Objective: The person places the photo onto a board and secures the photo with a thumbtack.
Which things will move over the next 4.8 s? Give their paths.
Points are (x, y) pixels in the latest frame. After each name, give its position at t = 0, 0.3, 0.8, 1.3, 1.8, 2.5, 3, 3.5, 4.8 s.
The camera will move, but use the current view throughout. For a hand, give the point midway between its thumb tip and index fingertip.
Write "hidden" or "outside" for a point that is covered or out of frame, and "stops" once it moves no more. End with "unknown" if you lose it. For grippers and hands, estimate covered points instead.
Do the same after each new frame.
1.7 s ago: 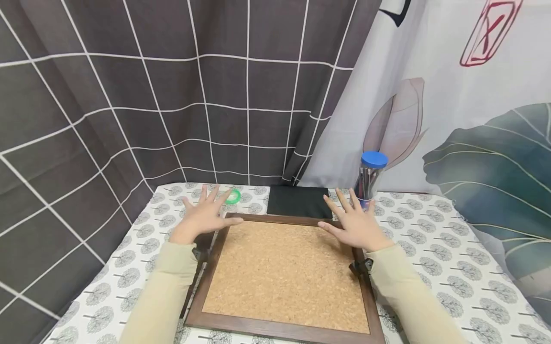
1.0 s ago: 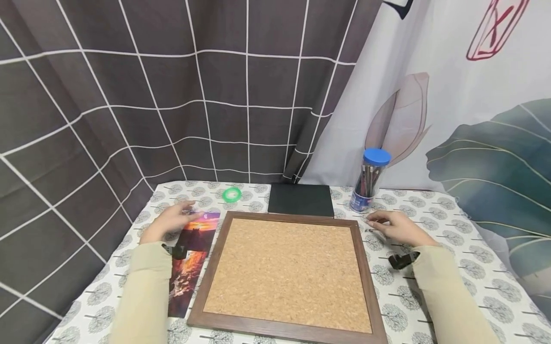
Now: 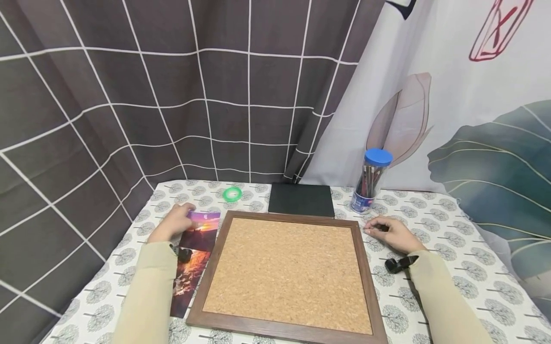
purple sunset photo: (200, 231) (200, 231) (200, 230) (200, 231) (199, 228) (204, 204) (230, 217) (242, 235) (247, 250)
left hand: (199, 217) (198, 219) (194, 216) (196, 214) (195, 210) (190, 183) (217, 196) (234, 214) (246, 229)
right hand: (371, 231) (371, 227) (372, 225) (372, 225) (374, 224) (353, 212) (309, 209) (278, 203) (255, 228)

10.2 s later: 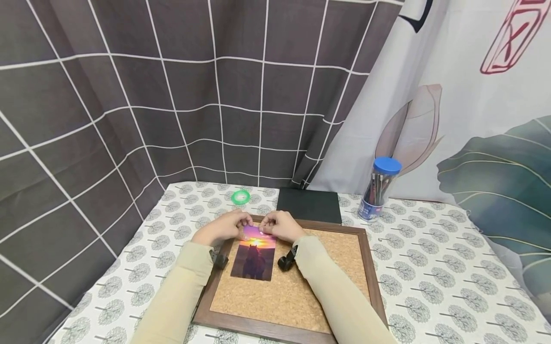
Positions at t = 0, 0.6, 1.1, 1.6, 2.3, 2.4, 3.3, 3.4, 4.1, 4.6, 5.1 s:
purple sunset photo: (254, 253) (265, 258) stops
red autumn stream photo: hidden (194, 283) (194, 283) (194, 283) (191, 283) (190, 283) (186, 281) (186, 279) (192, 260) (283, 270) (309, 265)
left hand: (251, 234) (245, 226) (214, 231) (209, 247) (212, 251) (210, 251) (196, 253) (196, 253) (199, 229) (283, 234) (302, 237)
right hand: (263, 230) (276, 224) (351, 218) (385, 236) (384, 240) (384, 241) (388, 236) (388, 236) (381, 233) (341, 220) (313, 229)

